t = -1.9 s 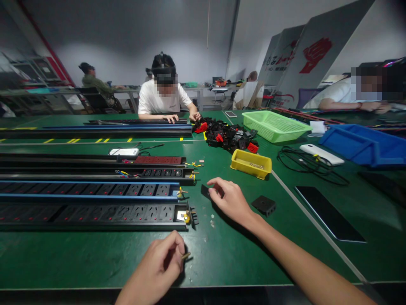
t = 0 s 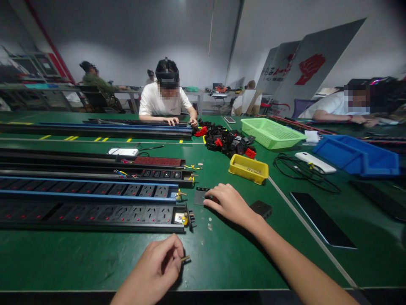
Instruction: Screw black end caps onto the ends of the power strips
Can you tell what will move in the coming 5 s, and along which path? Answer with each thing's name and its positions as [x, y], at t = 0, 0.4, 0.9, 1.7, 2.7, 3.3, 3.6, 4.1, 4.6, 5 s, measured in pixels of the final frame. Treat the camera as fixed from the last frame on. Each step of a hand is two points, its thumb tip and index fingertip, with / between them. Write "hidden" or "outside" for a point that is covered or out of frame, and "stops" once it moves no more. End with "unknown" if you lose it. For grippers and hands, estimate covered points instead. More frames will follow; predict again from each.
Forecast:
brass screw: [185, 259] [186, 259] [194, 257] stops
left hand: [183, 255]/[178, 266] [182, 257]/[179, 265] [187, 258]/[192, 263] [183, 267]/[192, 257] [154, 204]/[161, 198] [160, 203]/[167, 195] stops
right hand: [204, 202]/[206, 198] [208, 197]/[202, 193] [209, 196]/[206, 195] [178, 189]/[190, 201] [172, 196]/[188, 201] [174, 194]/[184, 202] [175, 195]/[182, 201] [175, 196]/[180, 199] [174, 195]/[180, 198] [169, 193]/[183, 203]

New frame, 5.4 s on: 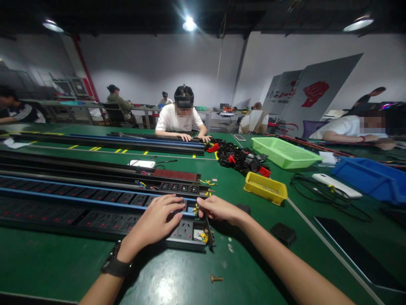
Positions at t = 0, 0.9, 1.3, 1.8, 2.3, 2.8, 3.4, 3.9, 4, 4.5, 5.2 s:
left hand: [180, 215]/[186, 207] [190, 210]/[188, 208] [198, 210]/[191, 212] [197, 207]/[191, 212] [198, 207]/[191, 212] [198, 207]/[190, 213] [199, 207]/[191, 213] [200, 206]/[194, 211] [198, 204]/[196, 208] stops
right hand: [195, 197]/[201, 219] [197, 206]/[204, 218] [199, 207]/[205, 217] [204, 209]/[206, 218] [204, 208]/[206, 219] [202, 208]/[203, 220] [203, 208]/[202, 219] [203, 208]/[202, 216] [203, 208]/[202, 216] [214, 197]/[214, 206] [239, 193]/[241, 197]

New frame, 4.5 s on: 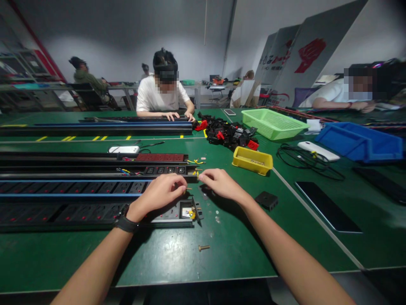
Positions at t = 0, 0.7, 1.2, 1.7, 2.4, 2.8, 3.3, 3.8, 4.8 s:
black square end cap: hidden [208, 190] [208, 190] [214, 175] stops
black square end cap: [229, 186] [229, 186] [229, 186] [230, 186] [231, 186] [218, 180] [201, 184] [203, 187] [194, 186]
right hand: [200, 176]/[201, 185] [225, 170]/[228, 173] [221, 174]/[225, 178] [223, 171]/[224, 168] [232, 177]/[236, 181] [219, 172]/[222, 178] [203, 175]/[204, 180] [205, 182]/[200, 182] [199, 190]/[191, 189]

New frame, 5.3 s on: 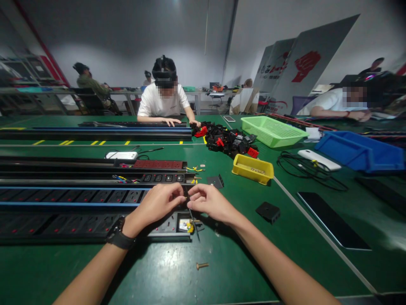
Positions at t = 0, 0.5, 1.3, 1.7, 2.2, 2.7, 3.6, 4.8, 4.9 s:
left hand: [184, 198]/[181, 199] [182, 198]/[183, 201] [179, 198]/[182, 200] [176, 197]/[180, 199] [173, 188]/[177, 190] [174, 191]/[174, 198] stops
right hand: [189, 207]/[188, 197] [190, 201]/[187, 194] [191, 204]/[183, 195] [192, 204]/[184, 195] [204, 189]/[198, 186] [222, 175]/[225, 177] [219, 178]/[221, 179] [216, 179]/[218, 180] [216, 179]/[218, 180]

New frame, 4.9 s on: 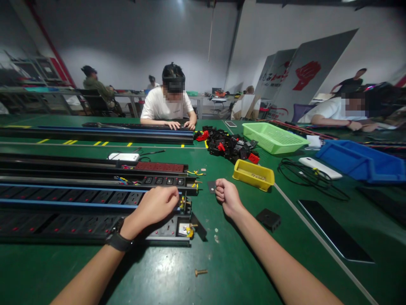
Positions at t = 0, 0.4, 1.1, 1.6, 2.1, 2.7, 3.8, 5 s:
black square end cap: [213, 186] [213, 186] [213, 186] [213, 186] [215, 187] [216, 186] [213, 181] [201, 184]
right hand: [217, 184]/[219, 185] [217, 184]/[217, 185] [217, 184]/[218, 185] [228, 179]/[229, 179] [221, 182]/[219, 176] [226, 184]/[222, 180] [213, 185]/[215, 191] [201, 190]/[202, 197]

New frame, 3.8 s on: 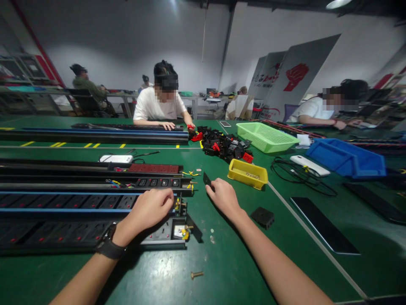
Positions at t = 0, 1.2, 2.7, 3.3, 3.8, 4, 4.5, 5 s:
black square end cap: [208, 181] [196, 184] [194, 181] [195, 182] [195, 183] [196, 183] [195, 183] [198, 183]
right hand: [208, 185]/[211, 191] [196, 191]/[198, 197] [189, 181]/[195, 181] [190, 183]/[193, 182] [190, 182]/[191, 186] [190, 182]/[192, 189] [192, 182]/[192, 187] [195, 183]/[196, 187]

